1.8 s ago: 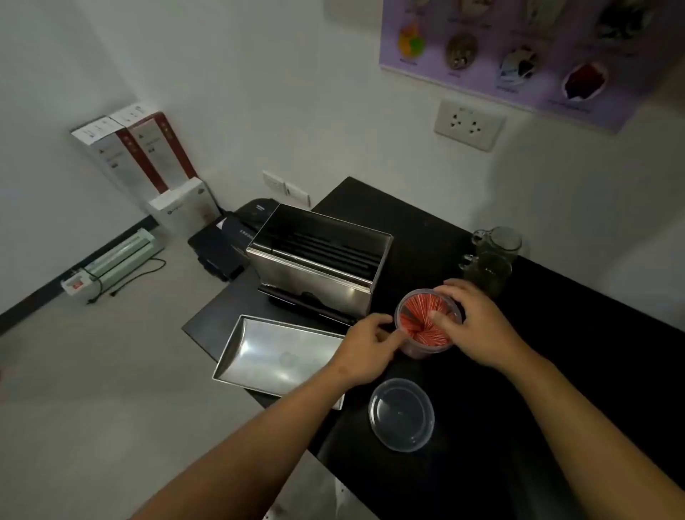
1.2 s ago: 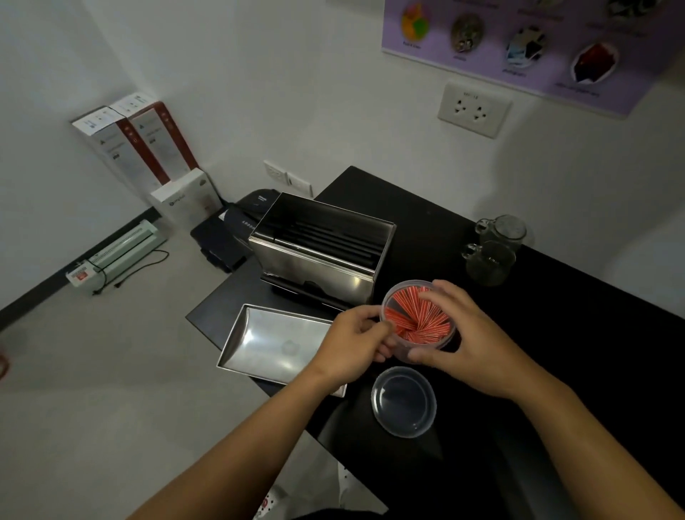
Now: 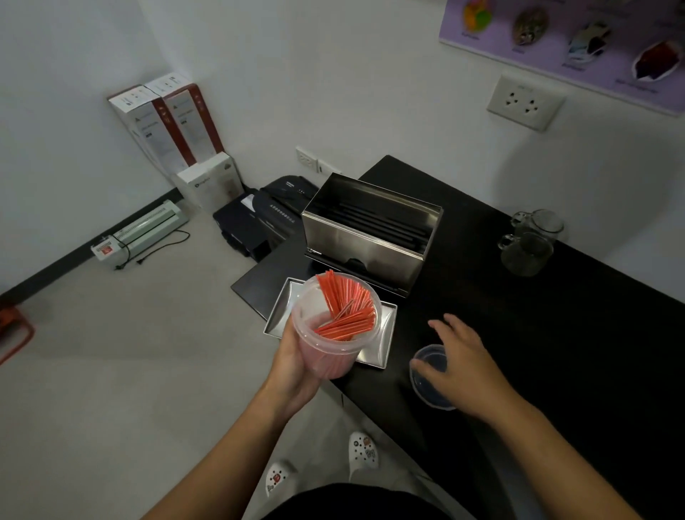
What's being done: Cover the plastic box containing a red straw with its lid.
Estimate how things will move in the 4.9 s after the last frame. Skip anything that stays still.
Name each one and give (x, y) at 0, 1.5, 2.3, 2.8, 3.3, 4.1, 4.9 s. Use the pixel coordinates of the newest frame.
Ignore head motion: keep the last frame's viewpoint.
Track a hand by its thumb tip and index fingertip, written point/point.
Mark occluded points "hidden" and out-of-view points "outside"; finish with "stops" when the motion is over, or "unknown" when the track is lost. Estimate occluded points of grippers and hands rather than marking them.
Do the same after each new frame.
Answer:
clear plastic tub of red straws: (334, 325) (246, 262) (199, 228) (202, 229) (213, 226) (222, 230) (238, 226)
round clear plastic lid: (437, 377) (291, 132) (198, 169) (205, 182) (227, 180) (244, 195) (262, 198)
left hand: (298, 308)/(341, 308) (249, 286)/(269, 247) (210, 236)/(195, 187) (202, 227)/(216, 194) (188, 194)/(228, 189) (175, 203)/(207, 207) (207, 188)/(244, 199)
right hand: (409, 360)/(429, 317) (255, 147)/(284, 24) (200, 206)/(218, 174) (185, 214)/(140, 147) (207, 193)/(164, 143) (225, 207)/(194, 146) (220, 196)/(210, 122)

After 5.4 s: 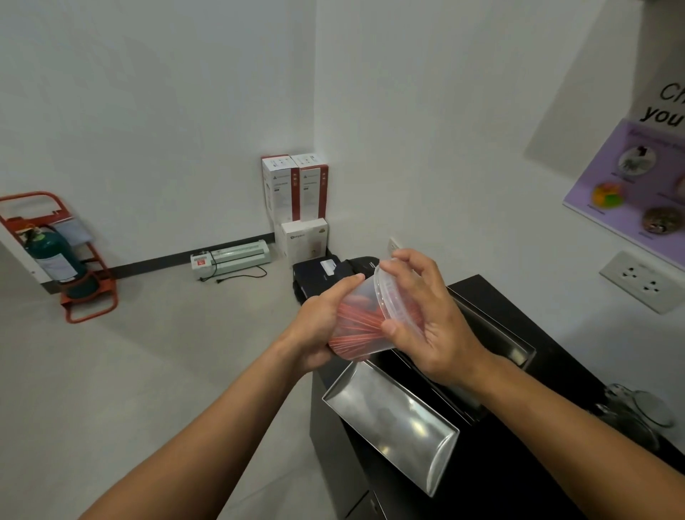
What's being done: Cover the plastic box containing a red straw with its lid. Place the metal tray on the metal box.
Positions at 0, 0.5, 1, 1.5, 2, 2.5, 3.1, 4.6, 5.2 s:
clear plastic tub of red straws: (372, 316) (371, 307) (379, 308) (380, 320) (378, 328) (440, 366) (504, 452) (515, 484) (515, 484)
round clear plastic lid: (400, 305) (400, 287) (411, 286) (400, 302) (401, 315) (445, 365) (511, 451) (524, 481) (524, 481)
left hand: (371, 277)/(376, 300) (358, 279)/(358, 286) (370, 286)/(366, 291) (366, 277)/(367, 320) (360, 285)/(357, 324) (416, 336)/(419, 329) (476, 428)/(480, 417) (334, 382)/(330, 379) (324, 392)/(336, 390)
right hand: (382, 313)/(377, 260) (389, 292)/(391, 244) (403, 290)/(398, 248) (390, 309)/(382, 258) (403, 295)/(394, 270) (461, 340)/(450, 336) (528, 426)/(522, 424) (372, 440)/(376, 429) (367, 436)/(369, 446)

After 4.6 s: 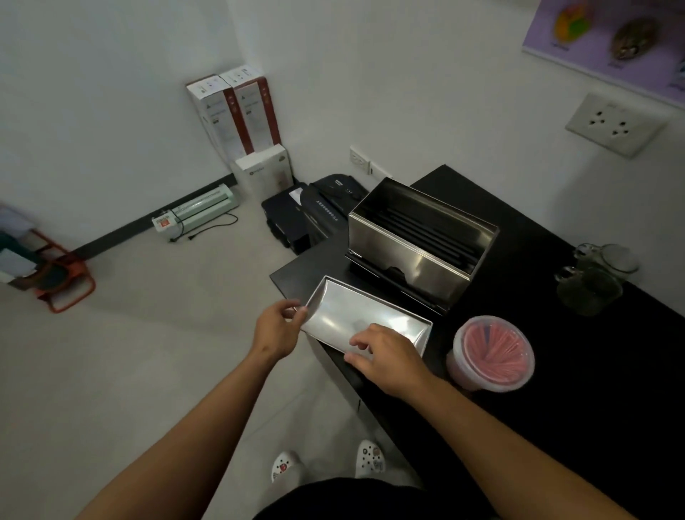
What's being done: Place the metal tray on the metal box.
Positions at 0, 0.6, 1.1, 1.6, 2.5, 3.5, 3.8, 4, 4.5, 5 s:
shiny metal tray cover: (365, 322) (358, 328) (272, 319) (224, 315) (357, 220) (416, 212) (419, 213) (420, 212) (423, 218) (422, 218)
left hand: (303, 307)/(300, 306) (294, 319)/(305, 315) (220, 282)/(243, 301) (182, 267)/(193, 285) (303, 207)/(303, 174) (379, 194)/(381, 182) (381, 193)/(381, 180) (382, 192)/(374, 175) (386, 200)/(378, 184) (388, 204)/(377, 180)
right hand: (345, 351)/(349, 341) (340, 349)/(345, 357) (288, 307)/(285, 311) (272, 293)/(281, 270) (411, 207)/(425, 186) (450, 210)/(463, 200) (450, 219)/(472, 197) (452, 229)/(478, 204) (475, 231)/(481, 215) (472, 231)/(478, 217)

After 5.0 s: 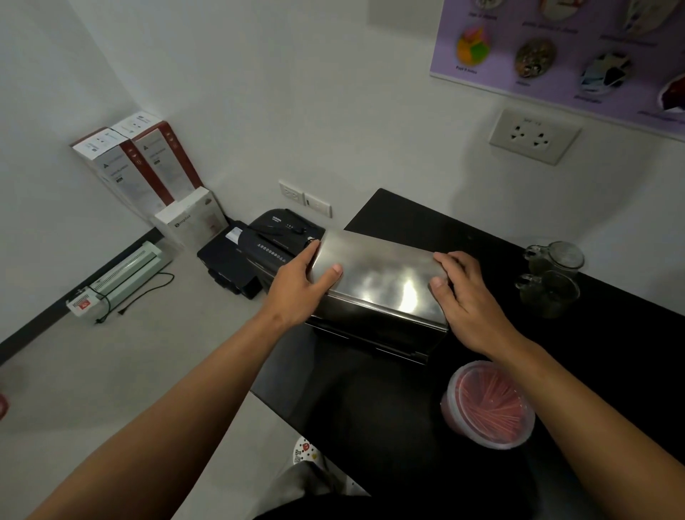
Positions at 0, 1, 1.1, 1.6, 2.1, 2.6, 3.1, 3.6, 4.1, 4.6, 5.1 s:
shiny metal tray cover: (380, 276) (380, 275) (381, 276) (381, 277) (381, 276) (382, 278) (379, 278) (379, 283) (379, 280) (383, 270) (409, 208)
stainless steel dispenser box: (377, 324) (377, 324) (377, 324) (377, 324) (377, 324) (377, 324) (377, 324) (377, 324) (377, 324) (374, 313) (396, 249)
left hand: (340, 265)/(319, 236) (395, 279)/(386, 285) (413, 289)/(396, 323) (420, 292)/(360, 317) (417, 307)/(377, 314) (406, 240)/(396, 231) (404, 245)/(397, 250) (328, 243)/(337, 250) (323, 242)/(335, 250) (324, 262)/(321, 254) (362, 200)/(360, 204)
right hand: (435, 278)/(435, 255) (436, 281)/(454, 246) (440, 297)/(456, 254) (434, 295)/(447, 254) (439, 296)/(445, 259) (447, 252)/(448, 247) (444, 256)/(445, 246) (349, 235)/(353, 248) (359, 244)/(354, 244) (412, 301)/(463, 253) (420, 238)/(480, 203)

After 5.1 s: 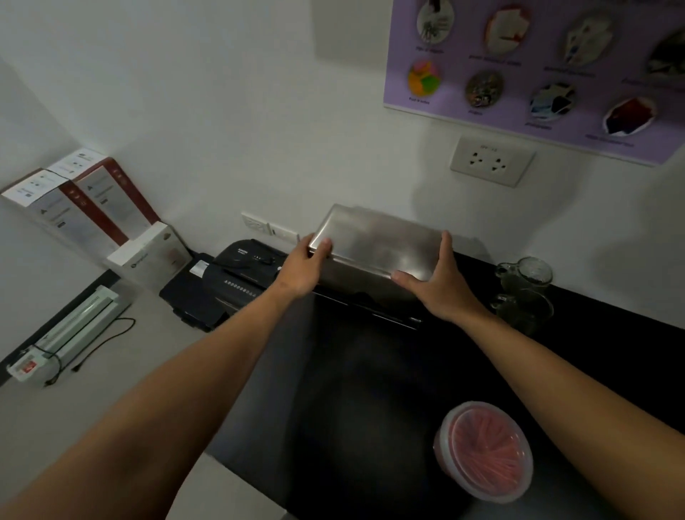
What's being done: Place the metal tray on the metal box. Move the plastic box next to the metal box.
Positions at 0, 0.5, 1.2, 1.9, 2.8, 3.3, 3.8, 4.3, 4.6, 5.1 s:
clear plastic tub of red straws: (482, 452) (482, 452) (482, 452) (482, 452) (479, 446) (471, 438) (456, 386) (460, 316) (467, 284) (475, 262)
round clear plastic lid: (487, 450) (487, 450) (487, 450) (487, 450) (484, 443) (476, 437) (460, 381) (464, 306) (471, 273) (480, 251)
shiny metal tray cover: (378, 242) (386, 214) stops
stainless steel dispenser box: (369, 288) (375, 254) (377, 248) stops
left hand: (328, 238)/(327, 241) (340, 207)/(342, 213) (339, 204)/(342, 214) (336, 286)/(340, 280) (421, 450)/(418, 430) (453, 450)/(446, 435) (441, 395)/(433, 382) (448, 315)/(435, 300) (456, 289)/(452, 274) (470, 263)/(468, 253)
right hand: (392, 274)/(447, 231) (399, 239)/(451, 204) (405, 234)/(450, 204) (445, 339)/(435, 299) (496, 460)/(491, 406) outside/(480, 412) (478, 435)/(483, 364) (473, 341)/(481, 302) (480, 304)/(486, 273) (487, 279)/(492, 250)

